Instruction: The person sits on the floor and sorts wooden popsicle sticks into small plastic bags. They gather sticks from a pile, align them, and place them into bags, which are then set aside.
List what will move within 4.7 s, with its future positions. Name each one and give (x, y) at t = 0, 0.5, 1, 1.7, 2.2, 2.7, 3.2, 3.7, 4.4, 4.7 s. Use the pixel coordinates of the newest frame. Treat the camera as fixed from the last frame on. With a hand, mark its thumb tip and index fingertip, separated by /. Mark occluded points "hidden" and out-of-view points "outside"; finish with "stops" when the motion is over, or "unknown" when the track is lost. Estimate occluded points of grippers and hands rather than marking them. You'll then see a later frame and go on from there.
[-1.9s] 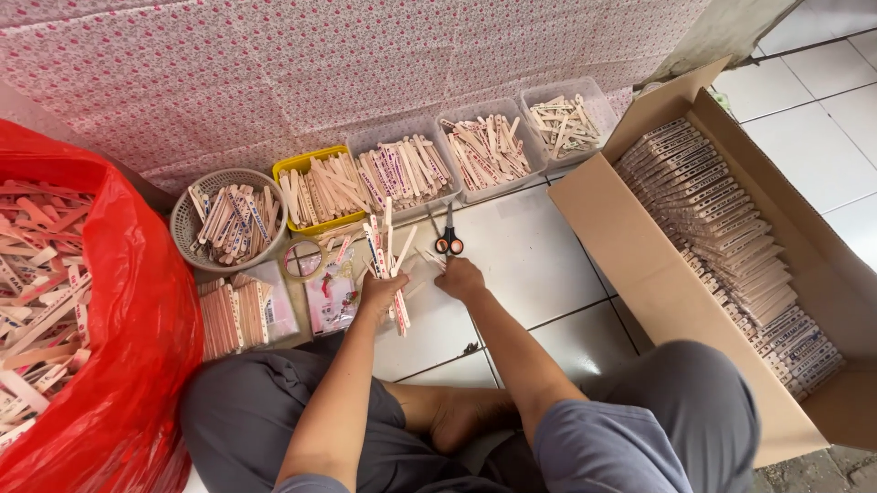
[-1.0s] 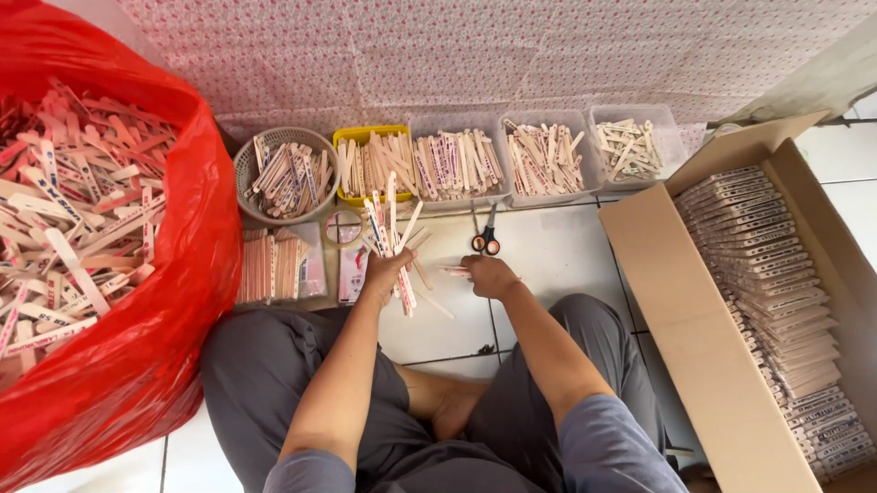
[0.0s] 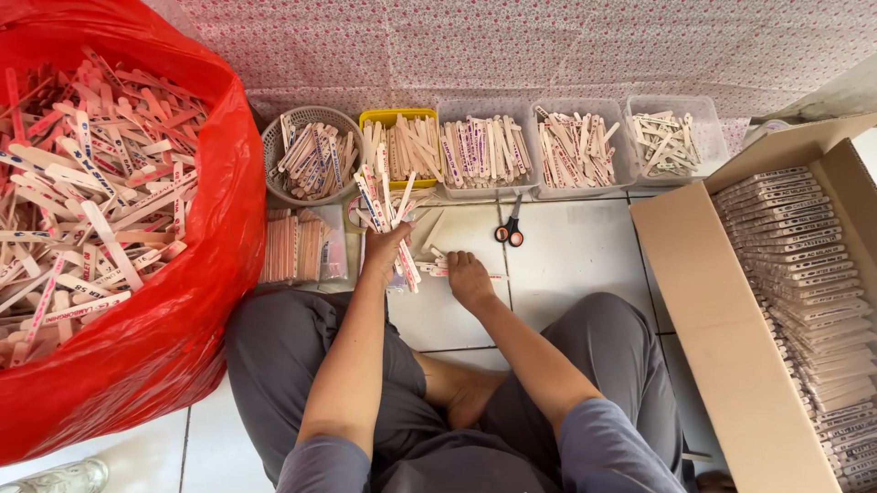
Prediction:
bundle of printed popsicle sticks: (389, 223) (386, 222) (386, 220) (412, 235) (435, 234) (480, 224) (480, 222) (485, 248) (483, 236) (486, 233)
small handful of popsicle sticks: (441, 268) (452, 243) (456, 234) (504, 252) (491, 239) hidden hidden hidden hidden hidden
left hand: (415, 227)/(401, 225) (412, 222)/(401, 222) (411, 219)/(400, 219) (435, 238)/(424, 236) (458, 239)/(447, 239) (495, 241)/(488, 225) (485, 237)/(483, 229) (495, 265)/(487, 247) (494, 255)/(480, 215) (500, 248)/(487, 215)
right hand: (457, 271)/(453, 260) (461, 252)/(457, 239) (453, 239)/(453, 228) (492, 255)/(494, 251) (467, 243)/(473, 242) (469, 221)/(475, 206) (458, 236)/(473, 202) (476, 231)/(484, 219) (462, 251)/(486, 204) (463, 234)/(496, 198)

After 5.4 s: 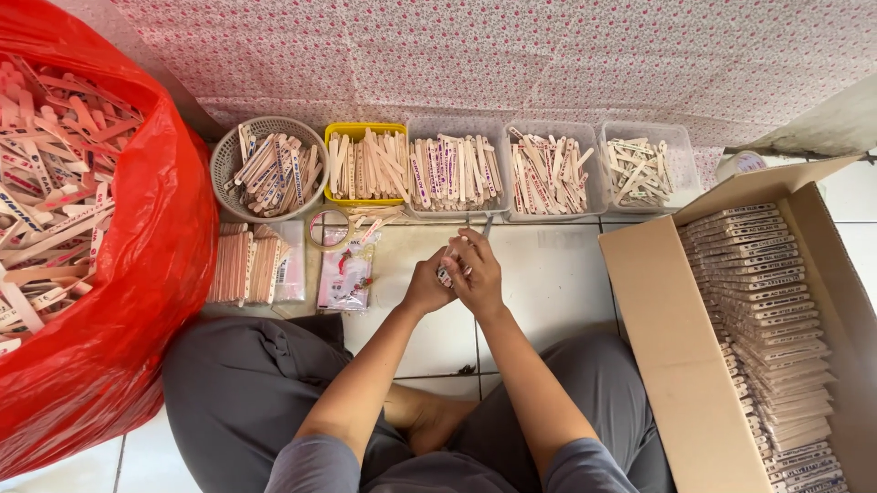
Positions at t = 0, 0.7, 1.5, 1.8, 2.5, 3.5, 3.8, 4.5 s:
bundle of printed popsicle sticks: (448, 271) (396, 258) (427, 256) (420, 257) (438, 274) stops
left hand: (469, 286)/(464, 257) (424, 252)/(410, 250) (466, 278)/(438, 250) (446, 266)/(429, 256) (454, 287)/(433, 257) (448, 281)/(428, 244) (453, 284)/(432, 244) (457, 301)/(435, 248)
right hand: (444, 257)/(450, 241) (409, 303)/(423, 263) (427, 292)/(418, 292) (429, 318)/(431, 272) (411, 293)/(450, 242) (425, 271)/(430, 246) (453, 257)/(444, 246) (458, 263)/(450, 255)

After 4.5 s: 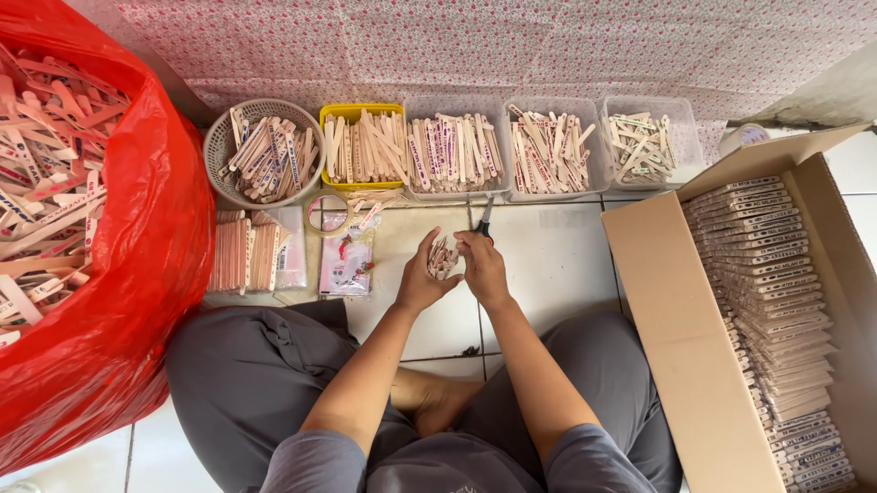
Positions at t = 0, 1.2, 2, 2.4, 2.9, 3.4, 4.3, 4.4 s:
bundle of printed popsicle sticks: (441, 257) (426, 269) (425, 264) (432, 250) (439, 252) (431, 245) (441, 252) (439, 253)
left hand: (462, 281)/(438, 229) (439, 252)/(437, 256) (441, 264)/(434, 257) (463, 249)/(451, 242) (461, 244)/(450, 220) (452, 225)/(439, 211) (432, 247)/(430, 254) (430, 249)/(429, 255)
right hand: (462, 243)/(454, 235) (410, 265)/(413, 240) (413, 271)/(414, 240) (418, 290)/(430, 252) (436, 295)/(430, 277) (409, 291)/(422, 262) (437, 268)/(438, 254) (445, 265)/(447, 253)

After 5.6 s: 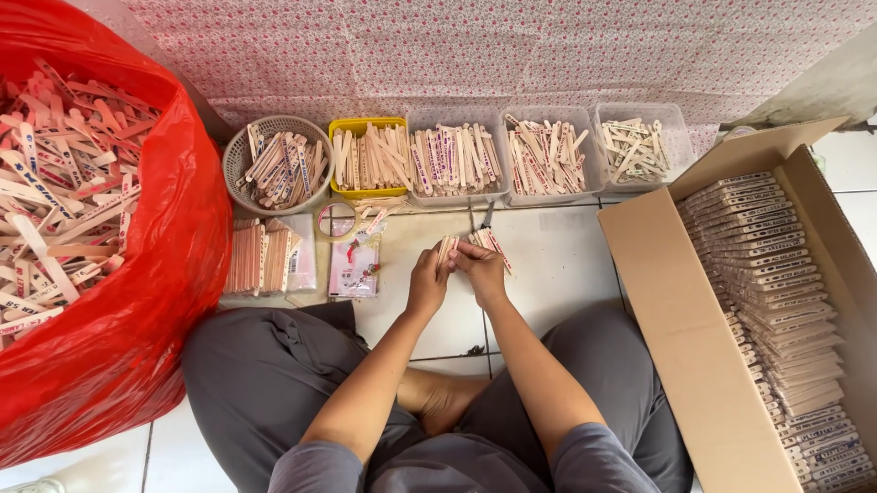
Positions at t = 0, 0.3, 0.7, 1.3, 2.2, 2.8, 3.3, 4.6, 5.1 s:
bundle of printed popsicle sticks: (447, 256) (449, 255) (449, 262) (449, 261) (449, 258) (445, 255) (335, 217) (453, 261) (455, 269)
left hand: (450, 258)/(442, 239) (458, 264)/(446, 239) (453, 261)/(447, 244) (458, 264)/(448, 244) (455, 256)/(449, 240) (448, 254)/(443, 240) (346, 213)/(331, 199) (458, 261)/(455, 255) (453, 268)/(459, 268)
right hand: (449, 252)/(454, 242) (447, 253)/(453, 242) (449, 250)/(452, 242) (449, 252)/(453, 245) (451, 242)/(454, 239) (456, 238)/(457, 237) (413, 226)/(417, 233) (459, 246)/(443, 249) (458, 245)/(443, 251)

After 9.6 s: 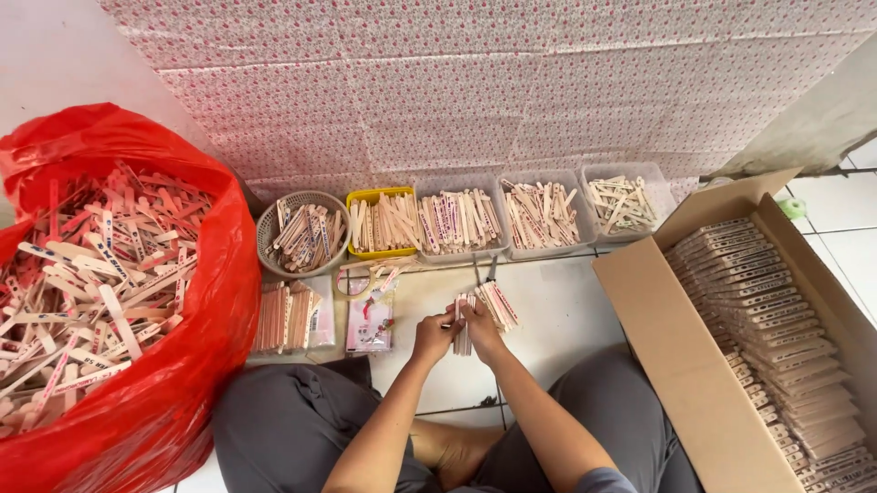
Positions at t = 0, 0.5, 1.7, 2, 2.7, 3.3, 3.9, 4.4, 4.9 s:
left hand: (464, 320)/(460, 311) (462, 324)/(457, 313) (462, 321)/(459, 311) (463, 322)/(459, 310) (462, 318)/(456, 307) (451, 308)/(453, 307) (458, 306)/(459, 299) (462, 310)/(456, 296) (464, 309)/(456, 292)
right hand: (460, 299)/(451, 304) (455, 302)/(447, 304) (457, 302)/(447, 303) (457, 302)/(447, 302) (458, 298)/(447, 295) (469, 292)/(459, 287) (459, 296)/(460, 297) (458, 294)/(462, 292) (459, 293)/(465, 290)

